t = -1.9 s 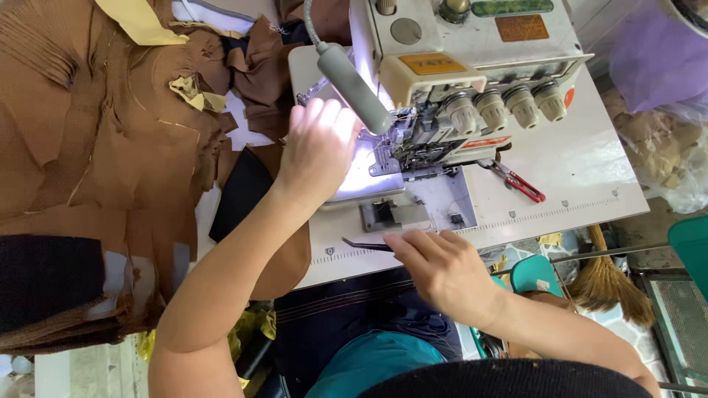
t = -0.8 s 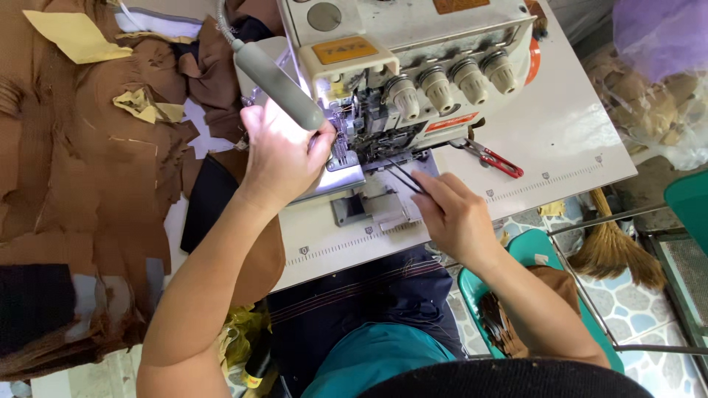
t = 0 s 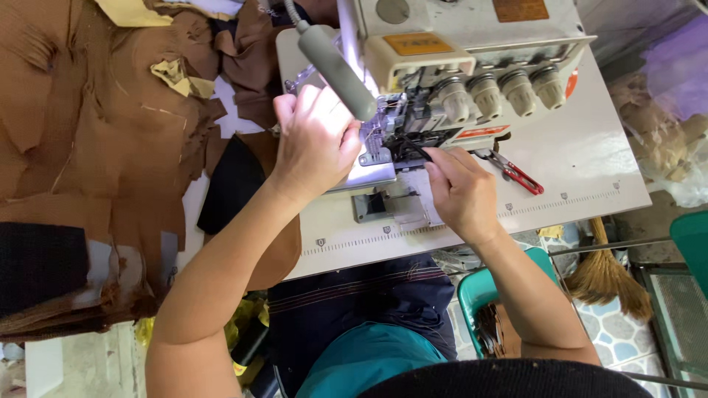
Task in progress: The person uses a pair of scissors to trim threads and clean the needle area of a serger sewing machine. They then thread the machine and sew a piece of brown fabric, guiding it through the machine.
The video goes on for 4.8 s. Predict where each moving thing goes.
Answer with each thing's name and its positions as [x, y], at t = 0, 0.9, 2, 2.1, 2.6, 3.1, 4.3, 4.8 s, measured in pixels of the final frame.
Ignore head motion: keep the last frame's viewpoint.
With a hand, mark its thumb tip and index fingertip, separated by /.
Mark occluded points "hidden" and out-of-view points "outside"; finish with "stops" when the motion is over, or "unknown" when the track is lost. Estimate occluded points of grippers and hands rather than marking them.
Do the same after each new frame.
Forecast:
metal bent-tip tweezers: [423, 153] [422, 161] [411, 154] [411, 155] [404, 154] [393, 155] [383, 156] [384, 153]
left hand: [355, 128]/[346, 128] [338, 152]/[331, 154] [363, 113]/[356, 122] [358, 110]/[357, 120] [359, 109]/[351, 116] [354, 112]/[352, 116] [364, 119]/[359, 117] [364, 102]/[367, 102]
right hand: [430, 162]/[423, 152] [435, 175]/[435, 160] [426, 165]/[431, 157] [426, 168]/[429, 155] [427, 157]/[423, 144] [416, 158]/[413, 160] [398, 165]/[398, 173] [409, 176]/[394, 153]

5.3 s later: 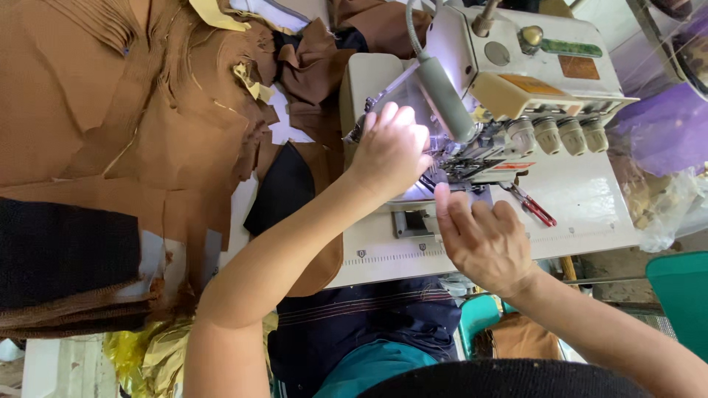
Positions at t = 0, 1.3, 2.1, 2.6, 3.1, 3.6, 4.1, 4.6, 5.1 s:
metal bent-tip tweezers: [431, 186] [446, 282] [460, 212] [385, 236] [321, 286] [523, 224] [476, 255] [384, 247] [512, 222]
red-handled thread snips: [531, 206] [531, 206] [531, 206] [531, 206] [531, 206] [527, 203] [457, 219] [382, 211] [512, 199]
hinged serger front cover: [451, 225] [451, 225] [478, 179] [487, 176] stops
metal swing-out presser foot: [358, 128] [358, 128] [358, 128] [365, 99] [364, 103] [357, 131] stops
left hand: [428, 151]/[420, 149] [353, 146]/[363, 141] [330, 164]/[314, 139] [368, 77]/[355, 109] [376, 74]/[368, 99] [386, 219]/[377, 176] [362, 210]/[359, 210] [355, 214]/[347, 217] outside/[5, 156]
right hand: [454, 209]/[441, 189] [452, 274]/[448, 257] [477, 186]/[460, 177] [395, 199]/[384, 176] [329, 241]/[300, 218] [526, 227]/[534, 194] [479, 238]/[466, 212] [383, 215]/[382, 204] [506, 206]/[512, 193]

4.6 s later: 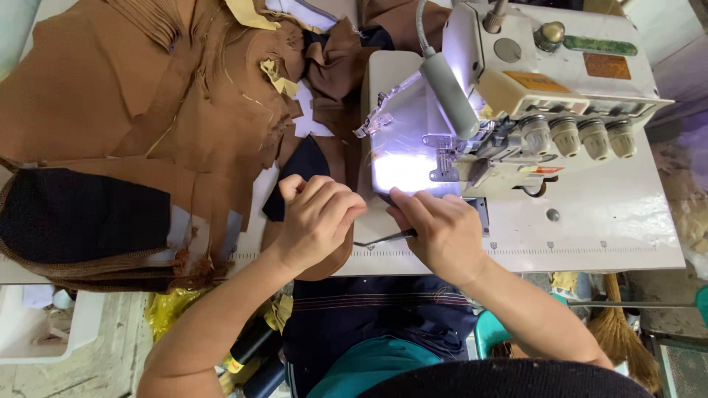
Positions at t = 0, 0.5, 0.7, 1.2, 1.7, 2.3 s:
metal bent-tip tweezers: [392, 237] [537, 227] [541, 218] [437, 239] [420, 196] [414, 201]
red-handled thread snips: [389, 200] [537, 203] [552, 204] [569, 210] stops
metal swing-out presser foot: [373, 125] [373, 125] [373, 125] [416, 152] [424, 149] [436, 144]
left hand: [364, 202]/[358, 205] [71, 139]/[78, 132] [354, 104]/[347, 81] [409, 108]/[417, 112] [410, 155]/[411, 148] [386, 86]/[383, 85]
right hand: [394, 206]/[393, 195] [531, 210]/[539, 198] [550, 216]/[558, 194] [443, 201]/[439, 187] [435, 162]/[424, 152] [421, 170]/[426, 164]

